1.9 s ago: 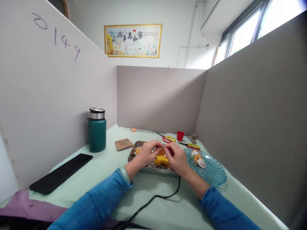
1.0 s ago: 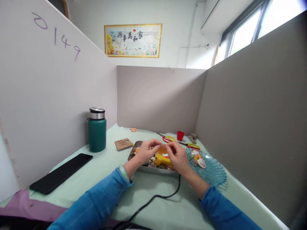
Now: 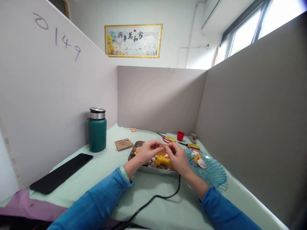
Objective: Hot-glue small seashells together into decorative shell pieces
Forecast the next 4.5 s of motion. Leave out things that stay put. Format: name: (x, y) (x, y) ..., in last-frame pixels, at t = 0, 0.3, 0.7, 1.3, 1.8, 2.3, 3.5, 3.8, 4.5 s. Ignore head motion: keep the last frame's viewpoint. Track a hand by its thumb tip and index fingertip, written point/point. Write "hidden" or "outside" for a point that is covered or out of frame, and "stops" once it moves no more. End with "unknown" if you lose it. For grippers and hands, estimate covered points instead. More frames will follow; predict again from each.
left hand: (164, 148)/(163, 147) (163, 147)/(164, 147) (162, 146)/(163, 148) (164, 147)/(163, 149) (164, 149)/(163, 148) (164, 147)/(163, 149) (162, 146)/(162, 145) (161, 146)/(161, 142) (162, 154)/(160, 153)
right hand: (167, 147)/(167, 150) (167, 147)/(167, 150) (167, 147)/(167, 151) (167, 148)/(166, 151) (166, 148)/(166, 150) (166, 148)/(166, 151) (165, 150)/(166, 153) (163, 153)/(162, 153) (162, 157)/(156, 153)

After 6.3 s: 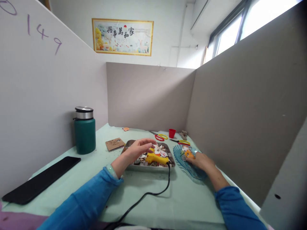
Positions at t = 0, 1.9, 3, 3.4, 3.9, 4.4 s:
yellow hot glue gun: (156, 159) (151, 156) (157, 143) (160, 138) stops
left hand: (152, 145)/(156, 143) (138, 153)/(142, 152) (143, 153)/(144, 153) (151, 147)/(148, 147) (153, 150)/(153, 152) (151, 148)/(151, 150)

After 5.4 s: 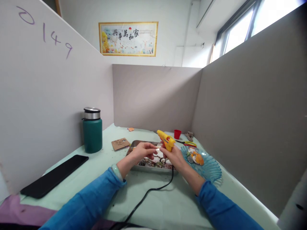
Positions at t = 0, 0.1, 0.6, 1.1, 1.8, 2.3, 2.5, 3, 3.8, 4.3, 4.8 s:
yellow hot glue gun: (166, 139) (166, 140) (165, 145) (164, 145) (164, 141) (167, 141) (167, 141) (166, 141) (166, 140) (164, 142) (161, 145)
small pale seashell: hidden hidden hidden (148, 150) (157, 150) (156, 149) (158, 150) (157, 148) (158, 148) (157, 149) (149, 142)
left hand: (157, 151)/(157, 149) (154, 152)/(155, 150) (147, 159)/(149, 160) (147, 151)/(149, 152) (158, 151)/(155, 151) (156, 148)/(155, 149) (157, 151)/(156, 150) (156, 147)/(155, 149) (158, 148)/(157, 151) (158, 150)/(156, 151) (150, 142)/(148, 142)
right hand: (162, 147)/(161, 143) (162, 148)/(162, 144) (164, 152)/(163, 147) (162, 152)/(162, 147) (159, 150)/(159, 147) (161, 149)/(161, 146) (161, 148)/(161, 146) (160, 149)/(160, 146) (159, 150)/(160, 145) (159, 150)/(160, 146) (162, 152)/(161, 150)

